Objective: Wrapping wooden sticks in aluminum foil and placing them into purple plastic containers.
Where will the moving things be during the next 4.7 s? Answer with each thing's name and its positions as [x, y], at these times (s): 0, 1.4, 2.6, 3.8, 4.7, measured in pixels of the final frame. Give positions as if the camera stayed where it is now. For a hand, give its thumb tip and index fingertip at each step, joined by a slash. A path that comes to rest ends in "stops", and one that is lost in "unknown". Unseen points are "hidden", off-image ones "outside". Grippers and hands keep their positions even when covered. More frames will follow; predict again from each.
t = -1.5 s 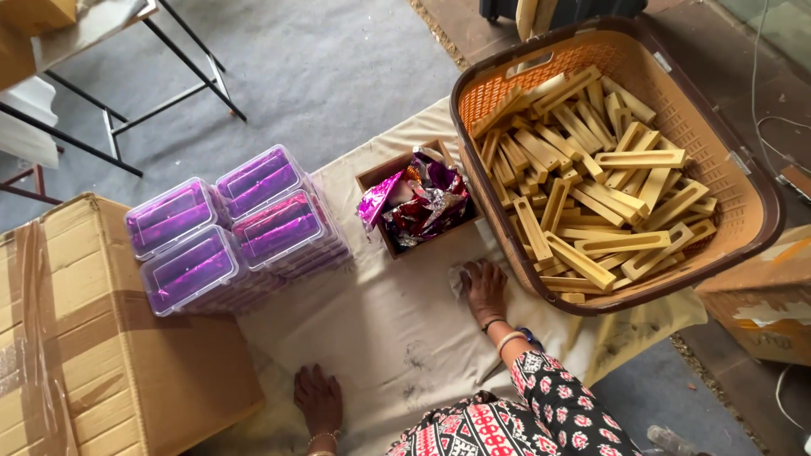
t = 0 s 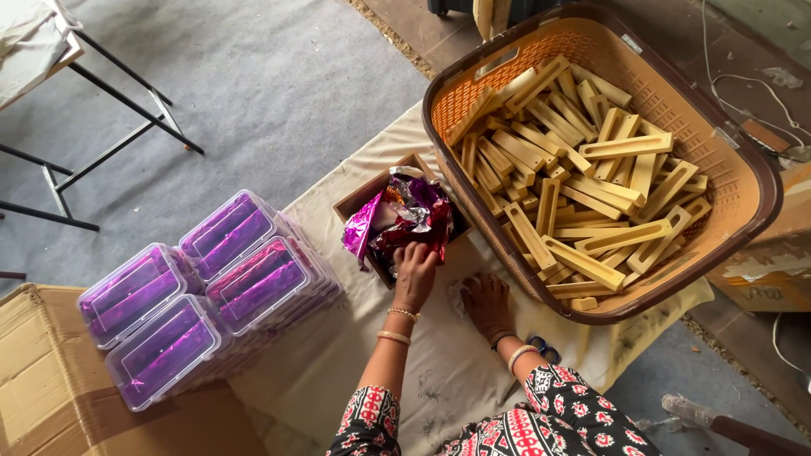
left hand: [430, 261]/[433, 257] [396, 253]/[386, 245] [389, 266]/[382, 252] [417, 259]/[403, 240] [397, 268]/[387, 243]
right hand: [464, 293]/[467, 279] [462, 293]/[465, 280] [460, 293]/[467, 278] [409, 249]/[402, 220] [442, 225]/[429, 221]

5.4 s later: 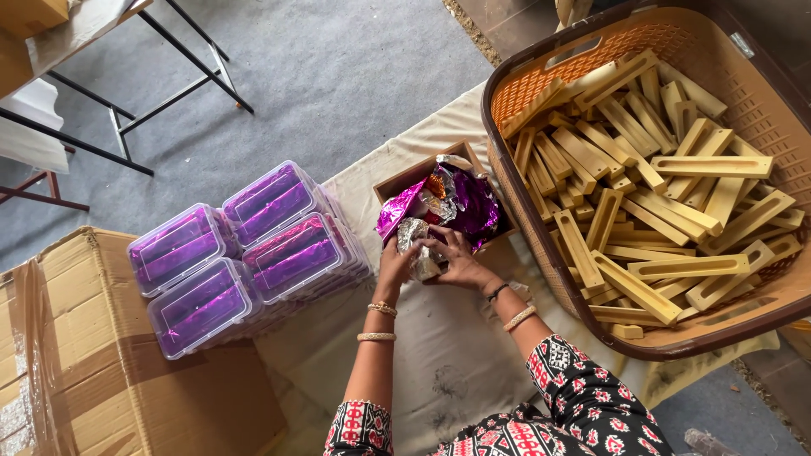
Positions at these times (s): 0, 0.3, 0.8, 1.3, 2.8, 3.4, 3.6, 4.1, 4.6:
red and silver foil sheet: [421, 247] [420, 247] [427, 248] [430, 254] [433, 292] [444, 275] [447, 279] [449, 308] [446, 335]
left hand: [407, 239]/[410, 227] [409, 256]/[403, 231] [417, 271]/[417, 257] [428, 285]/[428, 272] [426, 272]/[429, 263] [426, 257]/[421, 228] [424, 252]/[413, 230] [426, 285]/[419, 270] [426, 307]/[416, 290]
right hand: [425, 284]/[418, 241] [446, 234]/[442, 220] [441, 223]/[451, 219] [440, 229]/[446, 220] [438, 228]/[442, 218] [439, 221]/[443, 211] [439, 218]/[444, 211] [459, 220]/[460, 216] [438, 301]/[433, 300]

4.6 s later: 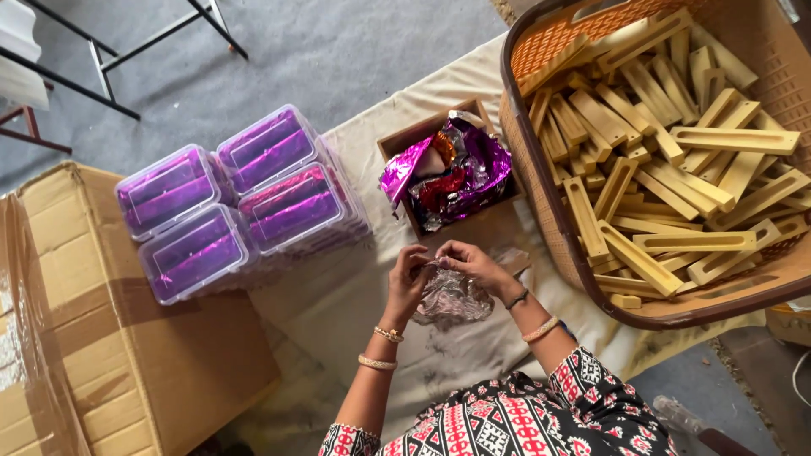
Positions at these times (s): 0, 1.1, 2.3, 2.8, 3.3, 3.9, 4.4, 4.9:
red and silver foil sheet: [450, 295] [443, 397] [430, 295] [421, 281] [425, 269] [436, 283] stops
small white wiping cloth: [512, 262] [512, 262] [512, 262] [512, 262] [512, 262] [512, 262] [492, 276] [551, 326]
left hand: [432, 267]/[424, 249] [434, 346]/[427, 328] [442, 285]/[439, 264] [446, 272]/[442, 246] [449, 260]/[442, 234] [435, 340]/[434, 323] [461, 391]/[474, 366] [479, 338]/[483, 334]
right hand: [444, 262]/[439, 260] [454, 319]/[453, 316] [453, 251]/[470, 252] [440, 241]/[436, 237] [447, 236]/[439, 232] [516, 279]/[519, 257] [488, 279]/[490, 263] [555, 317]/[547, 301]

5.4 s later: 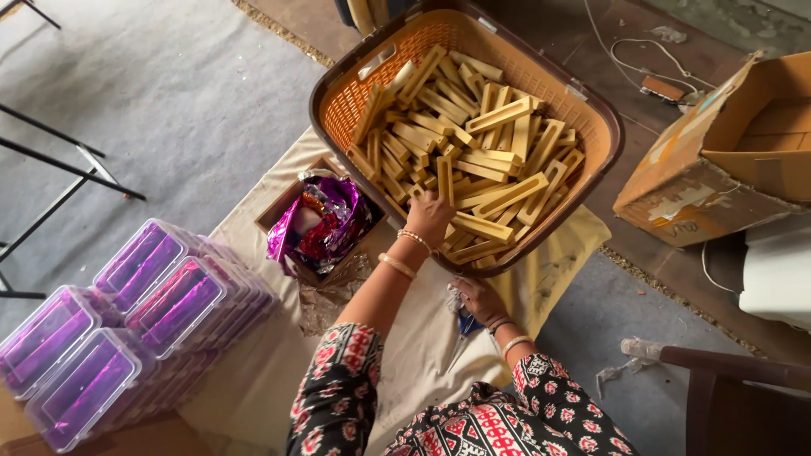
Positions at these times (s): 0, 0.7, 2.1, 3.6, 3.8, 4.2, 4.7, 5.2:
small white wiping cloth: [455, 300] [451, 294] [275, 380] [388, 332] [419, 352] [418, 320] [423, 311] [426, 311]
slotted wooden stick: [421, 199] [361, 295] [336, 374] [317, 355] [315, 369] [292, 366] stops
left hand: [444, 227]/[449, 218] [367, 263]/[354, 254] [296, 337]/[319, 318] [290, 336]/[295, 334] [295, 347]/[287, 346] [318, 313]/[310, 308] [410, 233]/[412, 225] [451, 235]/[438, 228]
right hand: [463, 292]/[452, 281] [461, 292]/[452, 280] [330, 358]/[312, 354] [417, 316]/[411, 305] [453, 352]/[440, 340] [440, 326]/[434, 309] [438, 326]/[437, 313] [439, 329]/[441, 317]

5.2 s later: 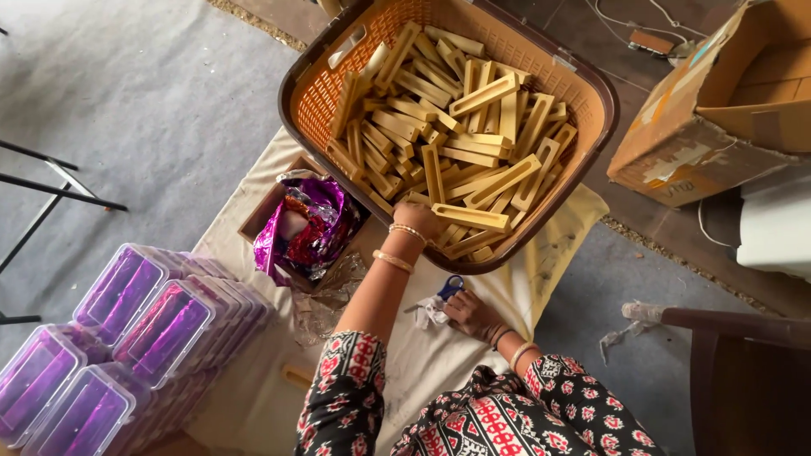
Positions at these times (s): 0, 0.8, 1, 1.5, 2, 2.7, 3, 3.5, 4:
small white wiping cloth: [431, 312] [432, 309] [432, 310] [434, 309] [431, 308] [446, 294] [451, 289] [410, 274] [360, 372]
slotted wooden stick: hidden hidden hidden hidden hidden hidden [365, 272] [385, 398] [380, 398]
left hand: [447, 228]/[433, 222] [434, 171]/[436, 163] [437, 179]/[436, 174] [433, 190]/[433, 184] [427, 190]/[427, 177] [398, 174]/[399, 152] [363, 272]/[358, 254] [372, 393]/[374, 378] [364, 390]/[374, 373]
right hand: [447, 323]/[447, 311] [449, 317]/[448, 307] [449, 317]/[448, 306] [450, 318]/[450, 306] [447, 314]/[451, 305] [459, 298]/[461, 282] [462, 291]/[459, 278] [418, 275]/[413, 263] [362, 382]/[350, 374]

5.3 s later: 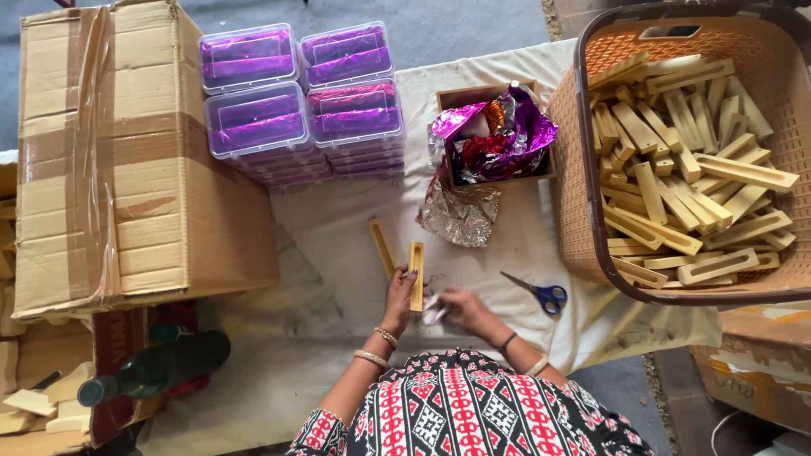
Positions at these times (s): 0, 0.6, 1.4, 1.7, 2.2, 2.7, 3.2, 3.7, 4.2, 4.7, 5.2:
small white wiping cloth: [435, 308] [536, 252] stops
slotted wooden stick: [383, 250] [381, 249] [398, 270] [408, 268] [399, 267] [362, 258] [361, 258] [353, 251] stops
slotted wooden stick: [416, 276] [417, 273] [409, 271] [409, 264] [400, 264] [362, 255] [361, 255] [353, 248] stops
left hand: [414, 272]/[415, 268] [405, 270]/[381, 252] [409, 301]/[398, 280] [413, 297]/[408, 281] [390, 291]/[382, 270] [350, 277]/[342, 259] [349, 278]/[341, 261] [346, 275]/[322, 252] [397, 299]/[397, 282] [443, 222]/[439, 197] [431, 241]/[422, 221]
right hand: [443, 315]/[438, 307] [469, 284]/[466, 272] [414, 302]/[407, 279] [421, 295]/[419, 270] [423, 296]/[419, 271] [425, 297]/[421, 275] [423, 299]/[418, 278] [476, 348]/[467, 324] [503, 346]/[500, 327] [515, 346]/[513, 331] [516, 338]/[513, 325]

